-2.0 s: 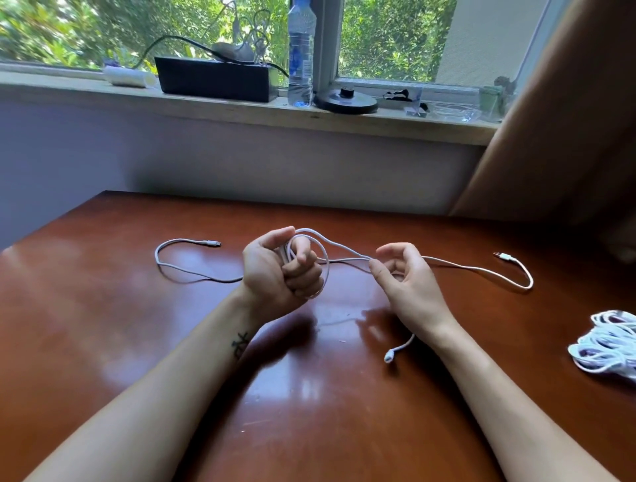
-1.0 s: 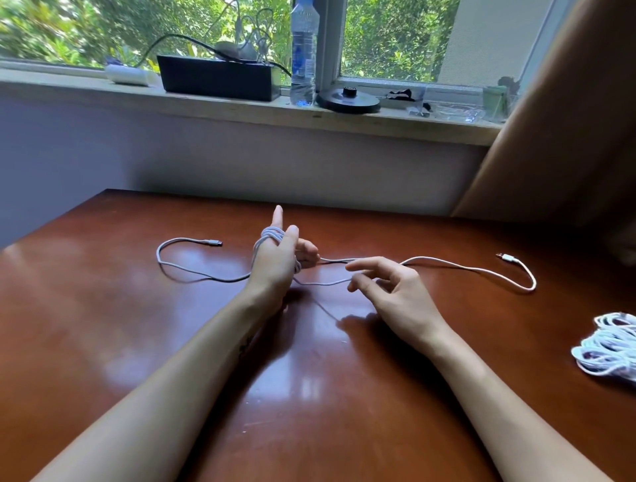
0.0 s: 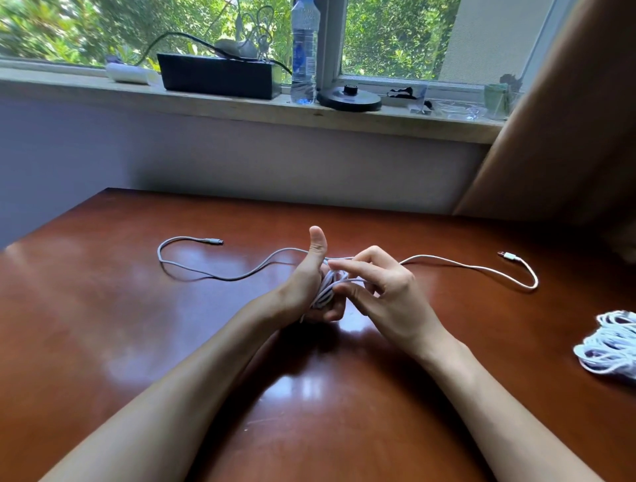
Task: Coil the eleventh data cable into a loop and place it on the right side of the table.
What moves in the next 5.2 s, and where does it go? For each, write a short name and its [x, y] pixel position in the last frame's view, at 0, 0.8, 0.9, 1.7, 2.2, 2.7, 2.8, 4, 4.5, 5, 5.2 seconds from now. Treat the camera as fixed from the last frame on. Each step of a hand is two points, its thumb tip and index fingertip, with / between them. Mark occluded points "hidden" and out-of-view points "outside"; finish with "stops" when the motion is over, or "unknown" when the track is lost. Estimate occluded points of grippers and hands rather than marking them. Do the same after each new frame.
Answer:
white data cable: [326, 287] [334, 285] [340, 283] [359, 272] [356, 276] [357, 282] [357, 281] [332, 258] [337, 268] [371, 291] [374, 295]
left hand: [317, 232]/[336, 306] [330, 226]/[340, 268] [346, 236]/[349, 262] [347, 262]/[351, 250] [338, 260]/[346, 256] [341, 268]/[350, 262] [343, 268]/[350, 260] [316, 247]/[321, 249] [325, 254]/[334, 259] [346, 274]/[366, 270] [343, 279]/[370, 277]
right hand: [338, 281]/[334, 256] [351, 273]/[353, 279] [354, 269]/[357, 277] [382, 252]/[382, 278] [391, 246]/[378, 259] [401, 236]/[387, 246] [401, 235]/[386, 244] [350, 296]/[345, 290] [349, 284]/[351, 283] [391, 253]/[385, 261] [390, 254]/[383, 269]

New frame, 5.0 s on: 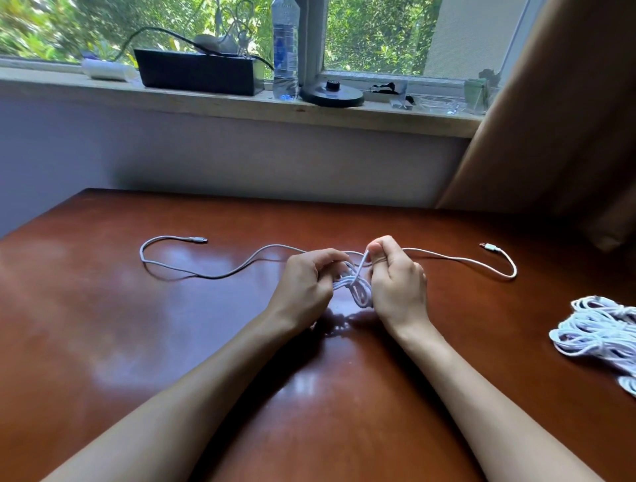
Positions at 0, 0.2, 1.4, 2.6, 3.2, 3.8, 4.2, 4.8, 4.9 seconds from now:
white data cable: [355, 284] [358, 288] [340, 254] [341, 262] [346, 268] [346, 279] [338, 266] [335, 258] [336, 258]
left hand: [330, 269]/[350, 264] [328, 274]/[353, 270] [317, 248]/[328, 255] [333, 248]/[340, 251] [348, 269]/[345, 259] [342, 281]/[347, 269] [338, 268]/[337, 257] [338, 263]/[329, 255] [339, 262]/[332, 250]
right hand: [374, 246]/[368, 254] [373, 247]/[367, 262] [333, 279]/[345, 292] [356, 251]/[350, 256] [355, 254]/[354, 255] [362, 267]/[353, 265] [360, 261]/[350, 259] [349, 269]/[347, 249] [353, 268]/[347, 249]

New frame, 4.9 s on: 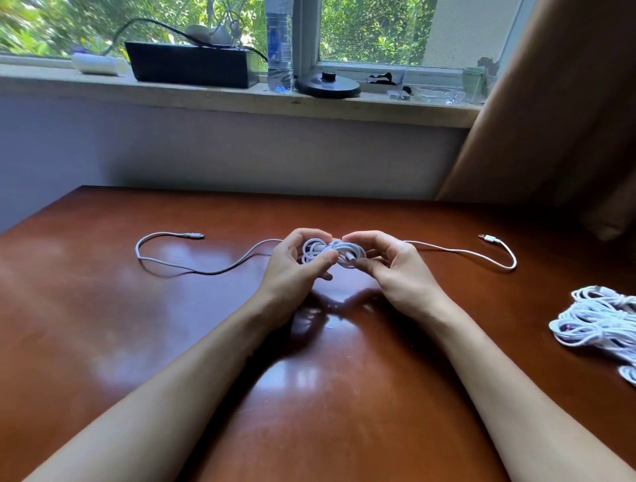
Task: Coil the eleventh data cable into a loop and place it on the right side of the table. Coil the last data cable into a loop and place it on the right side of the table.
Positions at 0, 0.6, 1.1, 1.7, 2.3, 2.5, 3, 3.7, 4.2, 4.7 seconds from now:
white data cable: [333, 251] [339, 258] [337, 255] [339, 258] [399, 283] [437, 292] [541, 332] [585, 347] [590, 341] [583, 339]
left hand: [336, 256]/[329, 243] [340, 263]/[338, 253] [336, 260]/[331, 252] [340, 271]/[338, 250] [399, 290]/[400, 279] [436, 303]/[440, 286] [544, 342]/[541, 329] [596, 359]/[583, 333] [587, 343]/[573, 311] [506, 273]/[508, 253]
right hand: [350, 262]/[345, 243] [357, 261]/[364, 250] [347, 263]/[355, 253] [366, 257]/[364, 244] [434, 282]/[422, 273] [475, 295]/[463, 282] [587, 348]/[586, 334] [629, 373]/outside [631, 355]/[630, 333] [562, 285]/[554, 267]

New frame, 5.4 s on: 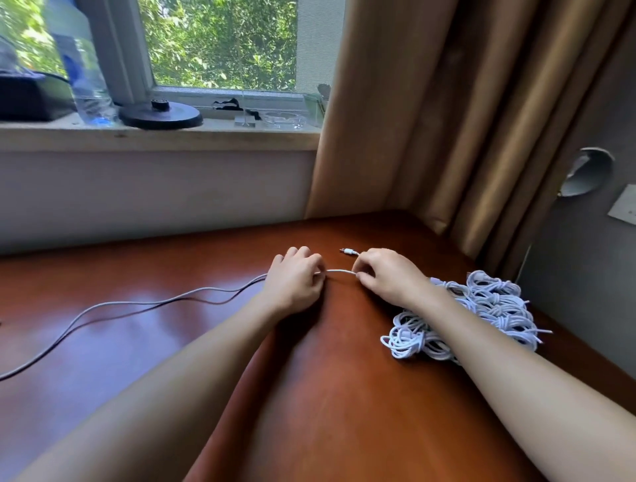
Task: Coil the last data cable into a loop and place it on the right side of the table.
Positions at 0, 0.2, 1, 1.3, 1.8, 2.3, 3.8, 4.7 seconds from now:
white data cable: [194, 291] [188, 290] [149, 302] [121, 298] [179, 276] [181, 284] [188, 318] [184, 280]
left hand: [322, 271]/[323, 268] [310, 277]/[314, 268] [243, 335]/[245, 336] [189, 322]/[190, 326] [132, 293]/[133, 298] [118, 282]/[132, 306] [130, 300]/[153, 326] [116, 304]/[103, 362]
right hand: [359, 274]/[354, 273] [352, 268]/[347, 265] [265, 275]/[258, 256] [243, 282]/[230, 272] [215, 293]/[213, 290] [188, 318]/[187, 311] [178, 328]/[203, 322] [200, 303]/[210, 313]

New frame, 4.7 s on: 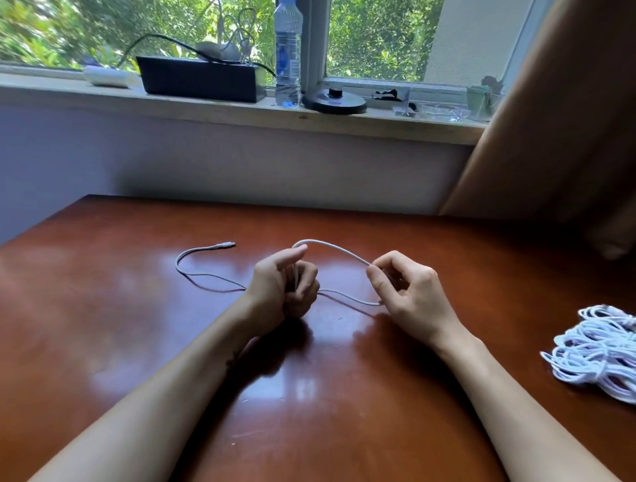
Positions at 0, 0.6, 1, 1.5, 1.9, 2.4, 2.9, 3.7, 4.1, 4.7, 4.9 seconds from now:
white data cable: [333, 248] [331, 245] [326, 268] [303, 301] [313, 281] [330, 274] [296, 268] [290, 284] [302, 293] [322, 281] [323, 274]
left hand: [308, 251]/[298, 294] [269, 239]/[273, 259] [264, 235]/[272, 240] [274, 240]/[274, 219] [301, 248]/[316, 250] [350, 270]/[352, 309] [297, 241]/[314, 272] [258, 227]/[275, 214] [298, 241]/[300, 220] [354, 288]/[348, 302] [345, 270]/[347, 311]
right hand: [370, 267]/[375, 279] [387, 253]/[379, 251] [376, 273]/[371, 277] [335, 306]/[327, 303] [360, 267]/[358, 255] [367, 259]/[384, 260] [373, 266]/[373, 266] [335, 310]/[327, 312] [359, 276]/[344, 267] [367, 257]/[374, 247] [371, 254]/[381, 247]

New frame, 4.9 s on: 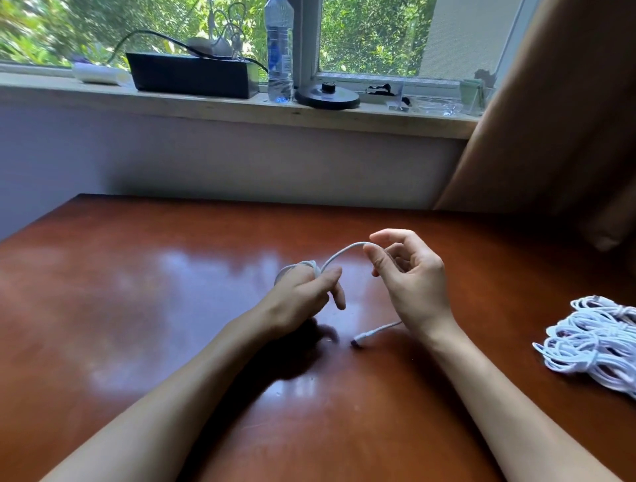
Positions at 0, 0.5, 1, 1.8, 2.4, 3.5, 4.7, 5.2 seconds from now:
white data cable: [317, 269] [290, 260] [287, 269] [320, 291] [323, 300] [341, 293] [344, 280] [345, 280]
left hand: [339, 265]/[341, 305] [294, 233]/[305, 258] [273, 230]/[284, 219] [321, 256]/[341, 267] [311, 237]/[336, 312] [339, 263]/[344, 287] [334, 266]/[346, 251] [336, 267]/[347, 256]
right hand: [364, 249]/[374, 242] [350, 281]/[351, 281] [331, 300]/[321, 279] [344, 273]/[347, 262] [328, 296]/[318, 268] [368, 256]/[368, 267] [356, 259]/[358, 261] [364, 256]/[360, 261]

